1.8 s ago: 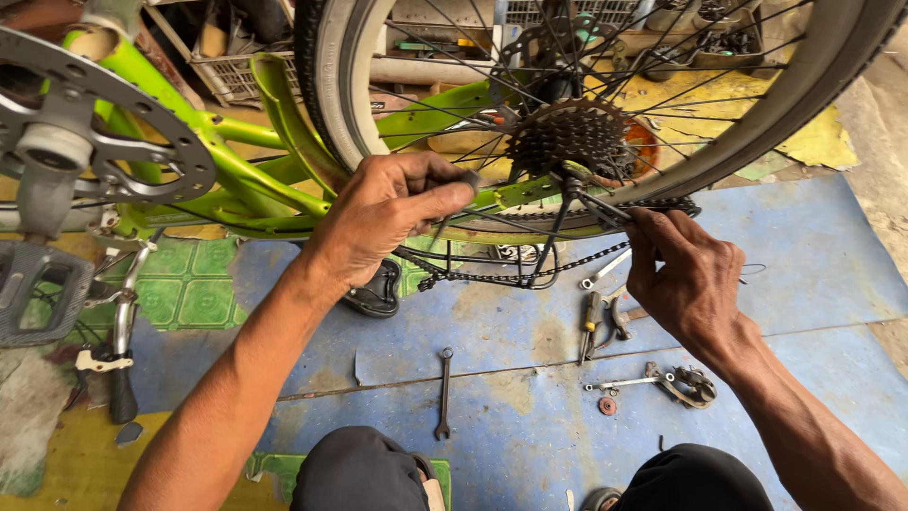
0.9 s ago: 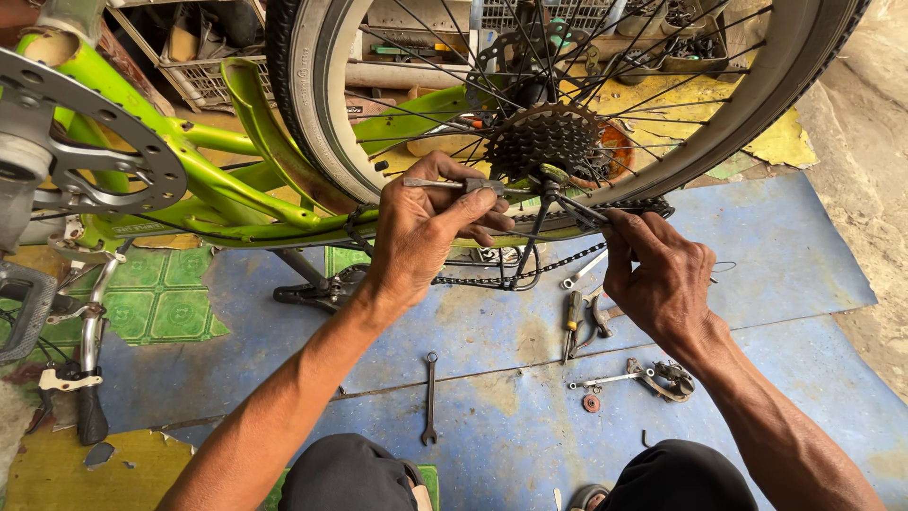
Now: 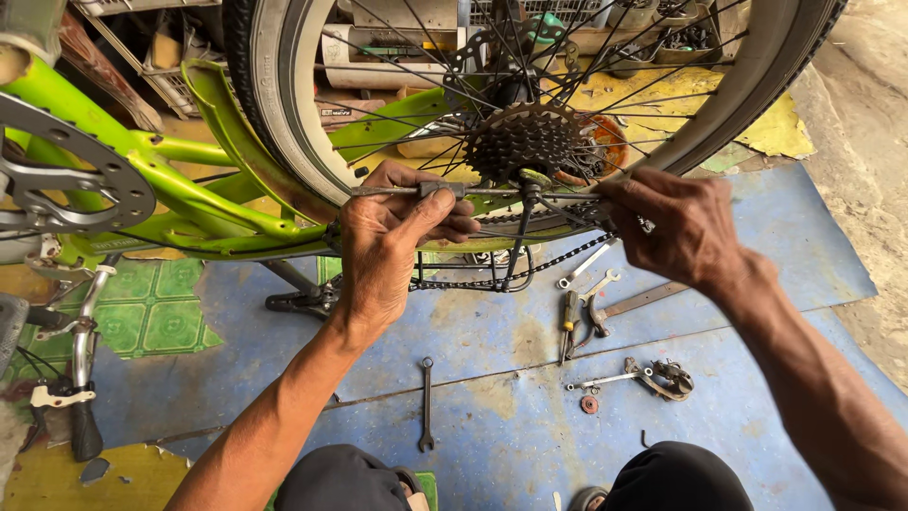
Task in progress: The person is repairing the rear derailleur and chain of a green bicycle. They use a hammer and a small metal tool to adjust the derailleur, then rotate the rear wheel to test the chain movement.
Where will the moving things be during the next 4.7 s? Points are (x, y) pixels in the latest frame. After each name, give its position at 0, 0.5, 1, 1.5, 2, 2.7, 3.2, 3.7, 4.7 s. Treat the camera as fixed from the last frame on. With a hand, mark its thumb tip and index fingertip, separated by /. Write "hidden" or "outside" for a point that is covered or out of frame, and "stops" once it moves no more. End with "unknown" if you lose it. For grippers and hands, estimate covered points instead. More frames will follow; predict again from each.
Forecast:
metal screwdriver with gray grip: (441, 189) (424, 189) (452, 193) (429, 189) (441, 189) (458, 189) (443, 192) (448, 196) (460, 204)
left hand: (446, 195)/(440, 186) (429, 194)/(419, 184) (456, 196)/(448, 187) (428, 191)/(428, 181) (444, 195)/(442, 187) (461, 199)/(454, 188) (446, 204)/(444, 193) (422, 243)/(433, 219) (456, 219)/(454, 192)
right hand: (606, 200)/(595, 194) (617, 196)/(604, 184) (622, 200)/(601, 193) (604, 189)/(595, 180) (603, 189)/(592, 175) (605, 186)/(589, 168) (604, 182)/(587, 171) (605, 198)/(595, 188) (581, 195)/(556, 186)

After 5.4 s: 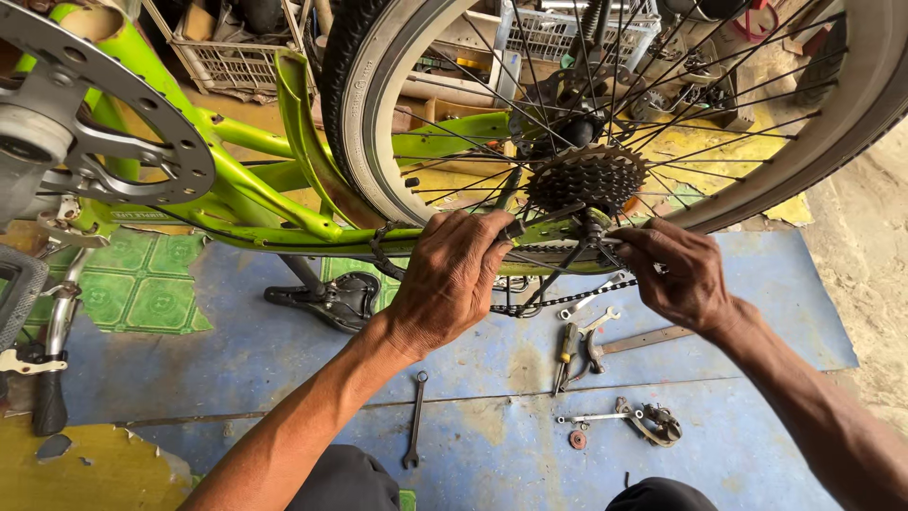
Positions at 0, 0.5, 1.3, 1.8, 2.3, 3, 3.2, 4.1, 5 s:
metal screwdriver with gray grip: (512, 230) (501, 230) hidden hidden (514, 252) (519, 221) (515, 226) (543, 197) (531, 198)
left hand: (504, 247)/(509, 221) (487, 245)/(495, 215) (503, 281)/(513, 243) (473, 264)/(512, 233) (515, 278)/(513, 244) (531, 233)/(517, 218) (524, 235)/(513, 220) (556, 213)/(543, 212) (549, 239)/(532, 200)
right hand: (622, 245)/(614, 233) (624, 260)/(615, 241) (622, 257)/(614, 245) (620, 260)/(613, 247) (621, 259)/(614, 248) (618, 259)/(611, 246) (618, 260)/(611, 247) (620, 257)/(613, 246) (658, 258)/(655, 244)

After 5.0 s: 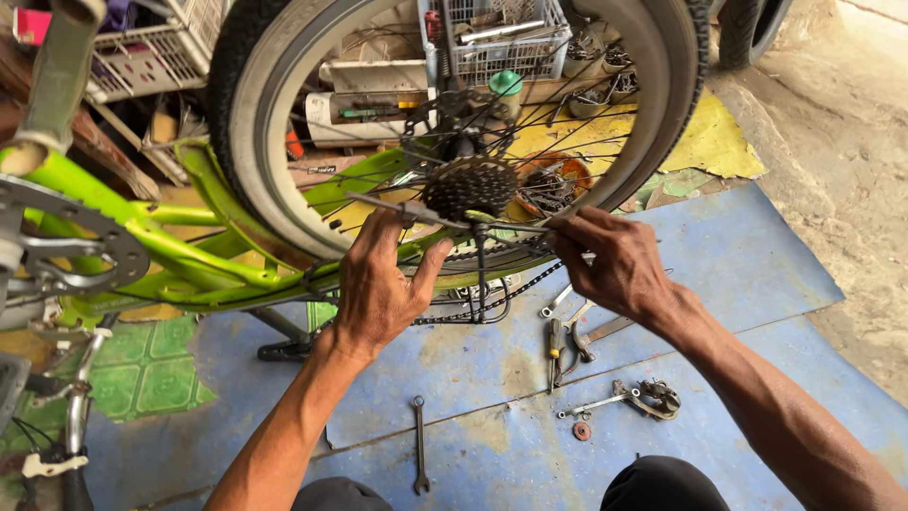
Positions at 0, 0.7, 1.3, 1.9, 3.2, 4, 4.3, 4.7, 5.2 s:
thin dark metal rod: (528, 227) (625, 337) (550, 402) stops
black rear derailleur: hidden (581, 244) (581, 244) (578, 246) (585, 165) (580, 190) (595, 199) (600, 199) (585, 195)
bicycle chain: (468, 318) (468, 318) (468, 318) (468, 318) (525, 283) (512, 208) (525, 210) (530, 206) (531, 188)
left hand: (444, 244)/(421, 215) (439, 242)/(416, 177) (442, 241)/(419, 178) (445, 242)/(420, 181) (446, 262)/(396, 228) (562, 253)/(548, 243) (563, 257)/(555, 238) (558, 253)/(557, 238) (567, 251)/(556, 238)
right hand: (555, 238)/(548, 227) (630, 344)/(622, 353) (592, 303)/(599, 259) (602, 244)/(588, 241) (581, 147)/(599, 133) (601, 235)/(609, 208) (592, 256)/(622, 194) (574, 257)/(599, 186) (669, 205)/(669, 183)

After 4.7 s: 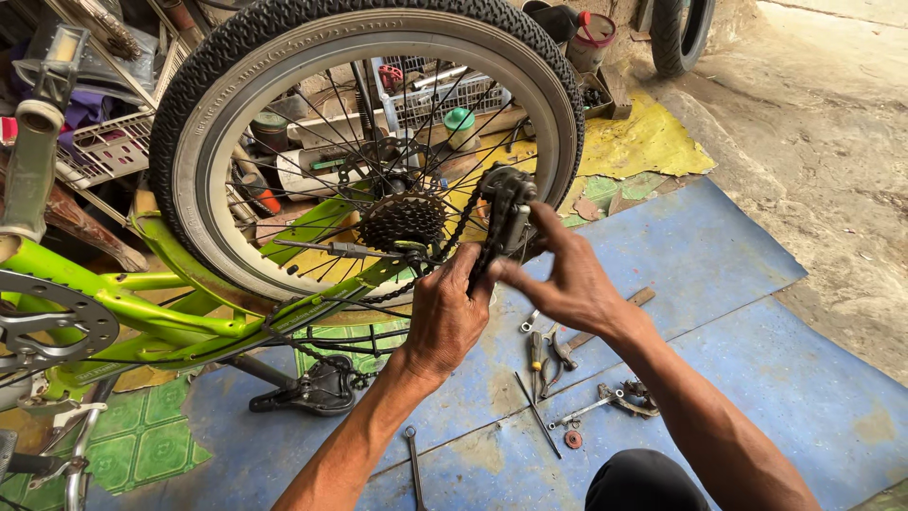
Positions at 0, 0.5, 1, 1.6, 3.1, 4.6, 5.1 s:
black rear derailleur: (505, 216) (490, 214) (477, 212) (510, 229) (465, 195) (461, 197) (476, 186)
bicycle chain: (458, 230) (456, 214) (447, 210) (455, 250) (383, 261) (429, 231) (429, 209)
left hand: (487, 268)/(483, 255) (491, 265)/(481, 254) (483, 263)/(474, 260) (495, 280)/(491, 262) (370, 288)/(349, 265) (449, 265)/(426, 226) (416, 219)/(410, 205)
right hand: (496, 269)/(513, 204) (568, 213)/(568, 193) (538, 236)/(523, 220) (504, 266)/(484, 192) (461, 228)/(459, 171) (445, 218)/(451, 166) (462, 202)/(462, 156)

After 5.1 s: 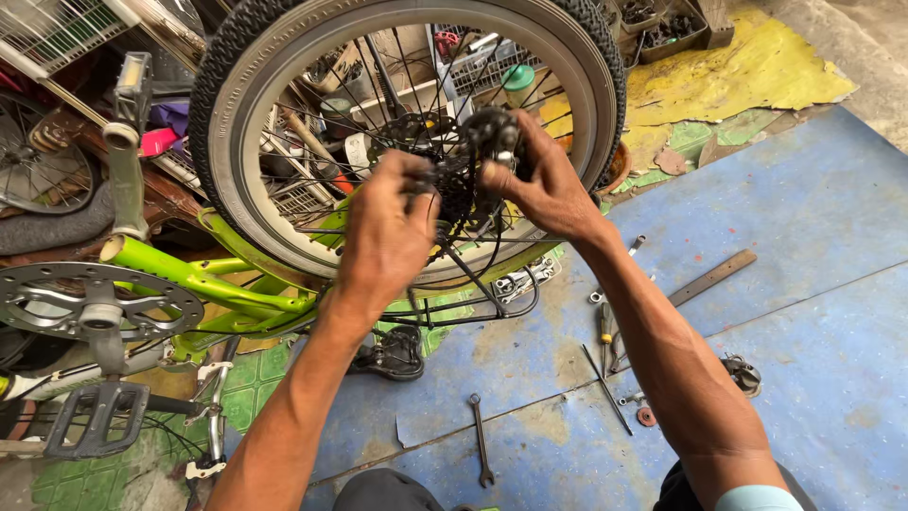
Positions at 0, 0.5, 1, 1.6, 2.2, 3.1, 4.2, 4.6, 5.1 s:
black rear derailleur: (491, 156) (500, 149) (522, 160) (509, 162) (489, 154) (485, 168) (472, 186) (466, 187) (453, 185)
bicycle chain: (448, 185) (470, 201) (436, 300) (440, 295) (428, 288) (425, 291) (407, 286) (412, 280) (410, 270)
left hand: (433, 197)/(428, 182) (496, 216)/(487, 192) (500, 233)/(495, 218) (500, 239)/(491, 224) (486, 217)/(467, 211) (471, 214)/(451, 204) (474, 208)/(460, 185) (473, 213)/(463, 191) (466, 215)/(459, 196)
right hand: (478, 175)/(481, 125) (491, 156)/(489, 120) (513, 166)/(515, 145) (511, 175)/(505, 114) (497, 182)/(487, 143) (474, 231)/(481, 224) (470, 238)/(480, 233) (470, 238)/(474, 231) (464, 243)/(469, 238)

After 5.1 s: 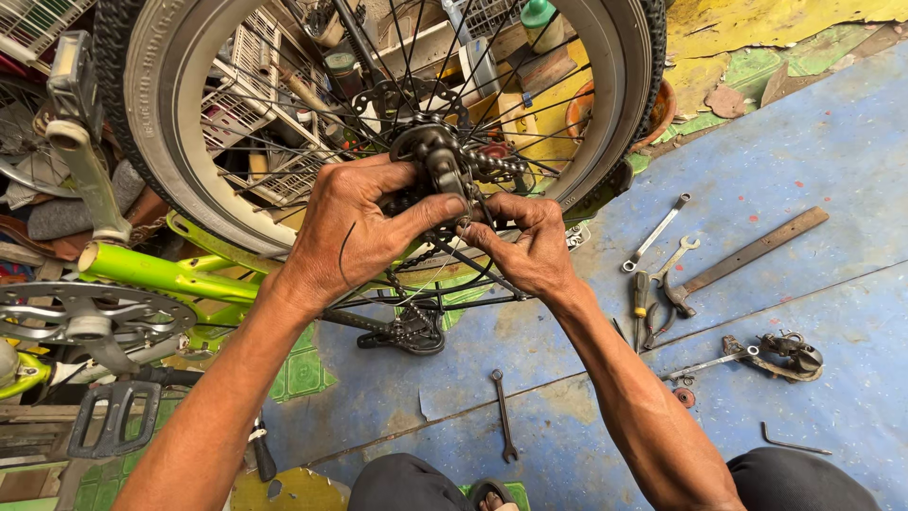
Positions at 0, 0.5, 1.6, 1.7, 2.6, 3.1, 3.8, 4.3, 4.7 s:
metal screwdriver with gray grip: hidden hidden hidden hidden (344, 251) (355, 259) (359, 265) (348, 269) (355, 266)
black rear derailleur: (443, 168) (445, 163) (456, 166) (455, 166) (457, 166) (454, 164) (460, 163) stops
bicycle chain: (400, 270) (398, 270) (405, 190) (417, 260) stops
left hand: (454, 210)/(446, 185) (458, 204)/(444, 179) (401, 218)/(384, 203) (409, 226)/(383, 220) (364, 260)/(353, 247) (365, 259)/(355, 253) (367, 269)/(355, 264) stops

